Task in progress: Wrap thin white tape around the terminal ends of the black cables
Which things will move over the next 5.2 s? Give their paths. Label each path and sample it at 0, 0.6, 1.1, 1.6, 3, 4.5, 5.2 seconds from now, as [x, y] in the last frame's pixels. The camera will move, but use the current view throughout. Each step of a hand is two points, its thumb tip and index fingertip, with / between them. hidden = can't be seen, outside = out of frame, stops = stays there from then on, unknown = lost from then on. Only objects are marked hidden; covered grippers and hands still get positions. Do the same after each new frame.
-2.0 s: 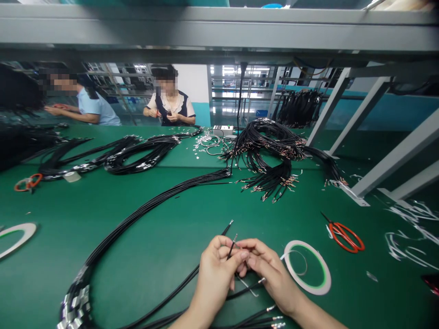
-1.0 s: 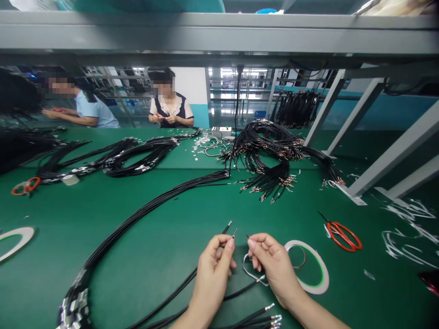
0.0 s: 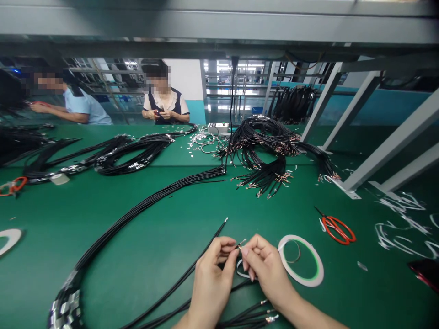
right hand: [243, 245]/[246, 258] [244, 243]/[246, 256] [243, 244]/[246, 257] [243, 243]/[246, 255] [241, 242]/[244, 254] [241, 245]/[239, 253] [240, 245]/[239, 251]

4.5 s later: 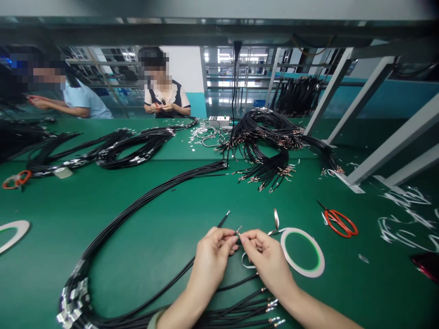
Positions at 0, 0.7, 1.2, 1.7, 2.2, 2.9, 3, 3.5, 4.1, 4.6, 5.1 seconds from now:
black cable with metal terminal: [235, 237] [235, 236] [235, 235] [236, 236] [237, 237] [238, 238] [238, 238] [237, 238] [238, 237] [236, 238] [243, 242]
left hand: [237, 237]/[239, 236] [237, 238]/[241, 233] [236, 238]/[240, 235] [239, 238]/[238, 239] [243, 238]/[239, 241] [242, 238]/[241, 244] [244, 240]/[238, 241] [243, 237]/[238, 243] [244, 238]/[240, 245] [241, 242]/[240, 246] [245, 244]/[243, 250]
right hand: [242, 237]/[240, 244] [241, 237]/[240, 243] [242, 237]/[241, 246] [242, 239]/[239, 247] [242, 239]/[239, 245] [243, 237]/[239, 242] [242, 236]/[239, 241] [241, 239]/[239, 247] [242, 236]/[240, 245] [240, 236]/[238, 244] [248, 226]/[242, 229]

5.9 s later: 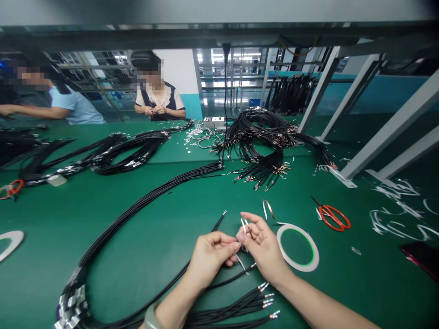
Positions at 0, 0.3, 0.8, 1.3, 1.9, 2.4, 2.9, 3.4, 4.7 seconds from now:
black cable with metal terminal: [237, 245] [232, 266] [232, 266] hidden hidden hidden hidden hidden hidden
black cable with metal terminal: hidden [210, 236] [230, 237] [228, 244] [226, 238] [225, 241] [224, 239] [222, 237] [234, 240]
thin white tape strip: [241, 256] [244, 239] [258, 227] [244, 227] [241, 237] [239, 249] [240, 252] [240, 254] [241, 247]
left hand: [243, 244]/[238, 246] [219, 230]/[215, 229] [229, 240]/[232, 244] [234, 242]/[235, 247] [236, 240]/[232, 235] [240, 239]/[238, 240] [235, 239]/[235, 237] [233, 238]/[233, 235] [236, 245]/[240, 243]
right hand: [239, 233]/[242, 216] [246, 228]/[248, 214] [263, 212]/[267, 196] [236, 234]/[244, 213] [241, 237]/[236, 223] [239, 240]/[231, 231] [239, 240]/[229, 228] [240, 241]/[233, 221] [244, 230]/[245, 222]

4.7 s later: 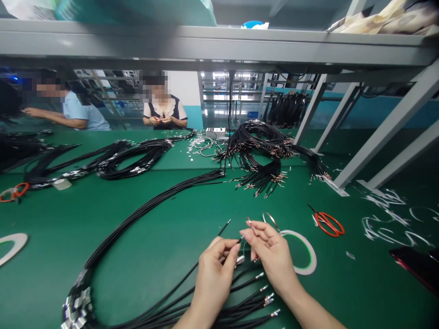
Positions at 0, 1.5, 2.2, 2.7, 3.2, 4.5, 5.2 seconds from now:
thin white tape strip: [244, 249] [243, 272] stops
left hand: [239, 247]/[243, 246] [237, 250]/[240, 245] [238, 249]/[243, 240] [238, 245]/[240, 241] [237, 248]/[236, 239] [238, 249]/[240, 239] [238, 249]/[243, 239]
right hand: [247, 232]/[247, 225] [245, 240]/[248, 257] [244, 240]/[248, 254] [244, 240]/[244, 252] stops

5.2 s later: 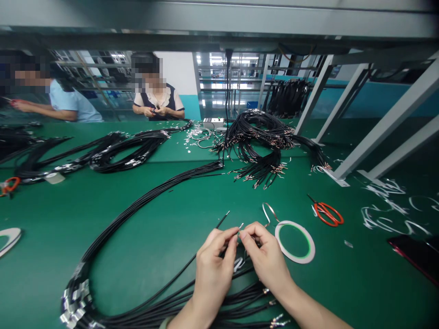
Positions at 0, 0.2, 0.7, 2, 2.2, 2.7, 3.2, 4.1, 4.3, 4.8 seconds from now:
left hand: [236, 241]/[241, 230] [237, 237]/[239, 231] [239, 232]/[237, 235] [236, 233]/[232, 233] [237, 233]/[232, 233] [236, 234]/[235, 238] [234, 230]/[234, 238] [236, 236]/[231, 232] [234, 234]/[232, 233] [236, 233]/[233, 235]

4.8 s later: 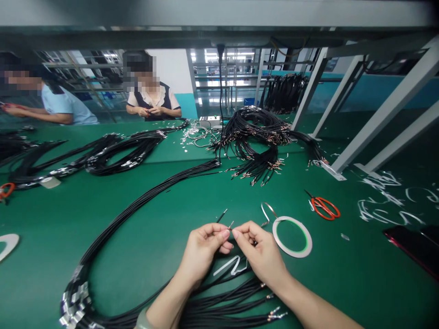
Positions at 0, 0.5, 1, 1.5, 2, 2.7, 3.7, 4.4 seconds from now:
black cable with metal terminal: [228, 230] [229, 232] [228, 232] [230, 233] [228, 232] [229, 234] [232, 237] [234, 237]
thin white tape strip: [237, 261] [238, 263] [238, 264] [239, 264] [239, 264] [238, 264] [242, 248] [242, 250]
left hand: [233, 231]/[230, 233] [232, 232]/[233, 239] [232, 231]/[232, 244] [235, 237]/[231, 237] [234, 232]/[229, 239] [233, 235]/[234, 242] [236, 237]/[236, 241] [238, 237]/[237, 249]
right hand: [236, 232]/[233, 239] [236, 232]/[232, 239] [236, 231]/[232, 238] [234, 230]/[235, 236] [233, 232]/[234, 239] [234, 231]/[234, 239] [236, 229]/[240, 217] [238, 233]/[240, 215]

